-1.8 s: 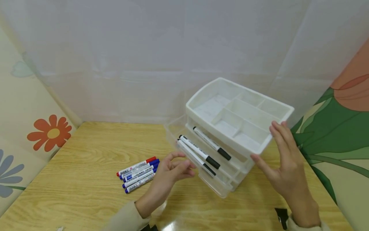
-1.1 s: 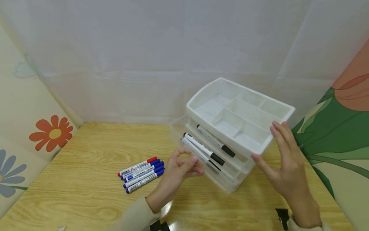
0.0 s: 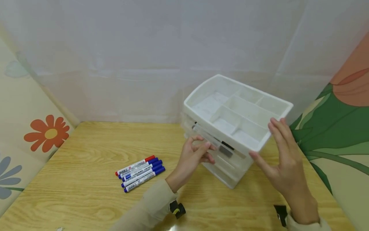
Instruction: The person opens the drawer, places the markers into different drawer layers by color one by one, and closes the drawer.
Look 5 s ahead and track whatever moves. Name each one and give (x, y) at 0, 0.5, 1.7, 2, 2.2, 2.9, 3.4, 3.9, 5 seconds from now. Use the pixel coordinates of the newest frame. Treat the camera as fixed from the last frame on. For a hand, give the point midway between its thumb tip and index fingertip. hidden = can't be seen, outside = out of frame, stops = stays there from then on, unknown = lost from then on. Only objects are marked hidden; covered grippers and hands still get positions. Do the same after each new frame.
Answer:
clear plastic drawer: (212, 155) (212, 155) (212, 155) (212, 155) (212, 155) (209, 157) (204, 161) (200, 164) (197, 167)
left hand: (210, 143) (213, 139) (209, 153) (212, 153) (212, 153) (207, 159) (201, 164) (196, 168) (191, 173)

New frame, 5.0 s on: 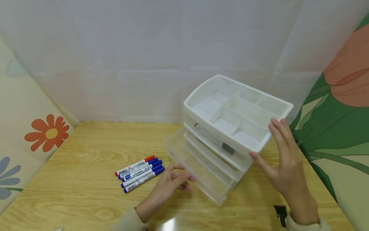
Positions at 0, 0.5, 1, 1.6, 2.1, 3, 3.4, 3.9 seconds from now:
left hand: (191, 173) (184, 176) (179, 173) (163, 169) (147, 162) (132, 168) stops

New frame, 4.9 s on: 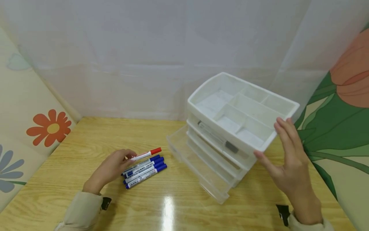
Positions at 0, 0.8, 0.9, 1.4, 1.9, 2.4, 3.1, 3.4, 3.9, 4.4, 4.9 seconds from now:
red-capped marker: hidden (147, 154) (148, 153) (161, 155) (174, 157) (188, 155) (200, 156) (202, 160) (202, 163) (198, 169) (198, 169)

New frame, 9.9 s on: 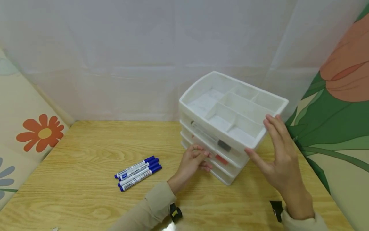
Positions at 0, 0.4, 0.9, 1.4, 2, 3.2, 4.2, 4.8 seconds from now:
clear plastic drawer: (206, 164) (206, 164) (206, 164) (207, 164) (204, 165) (199, 169) (195, 171) (195, 172)
left hand: (210, 152) (207, 153) (204, 156) (203, 157) (201, 161) (191, 169) (185, 175) (184, 178)

